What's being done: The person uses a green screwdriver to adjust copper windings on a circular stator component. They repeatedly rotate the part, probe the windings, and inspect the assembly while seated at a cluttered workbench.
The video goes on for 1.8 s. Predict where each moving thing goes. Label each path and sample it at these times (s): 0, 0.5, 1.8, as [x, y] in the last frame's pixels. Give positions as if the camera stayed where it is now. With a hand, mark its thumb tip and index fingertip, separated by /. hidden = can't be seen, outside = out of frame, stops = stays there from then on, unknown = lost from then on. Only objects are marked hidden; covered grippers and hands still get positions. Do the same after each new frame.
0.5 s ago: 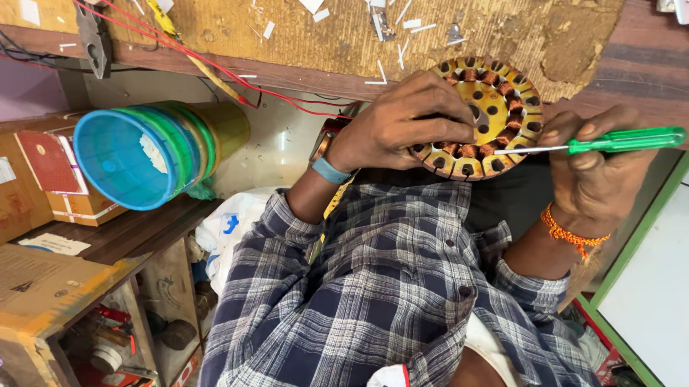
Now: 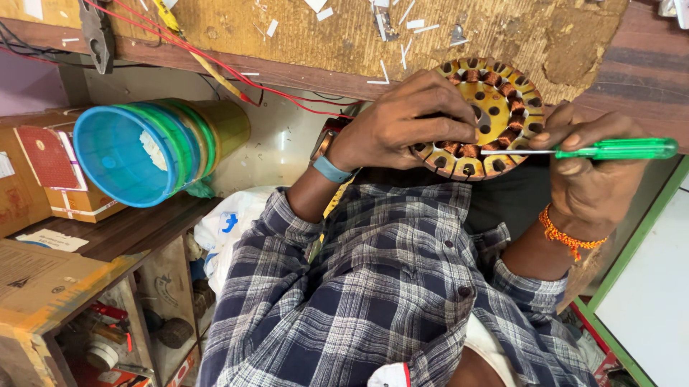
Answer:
circular stator with copper windings: [478, 118] [477, 117] [499, 42]
green-handled screwdriver: [587, 151] [593, 147] [669, 39]
left hand: [435, 148]/[469, 135] [448, 154]/[467, 138] [485, 79]/[501, 13]
right hand: [562, 169]/[571, 149] [543, 154]/[560, 134] [659, 41]/[678, 15]

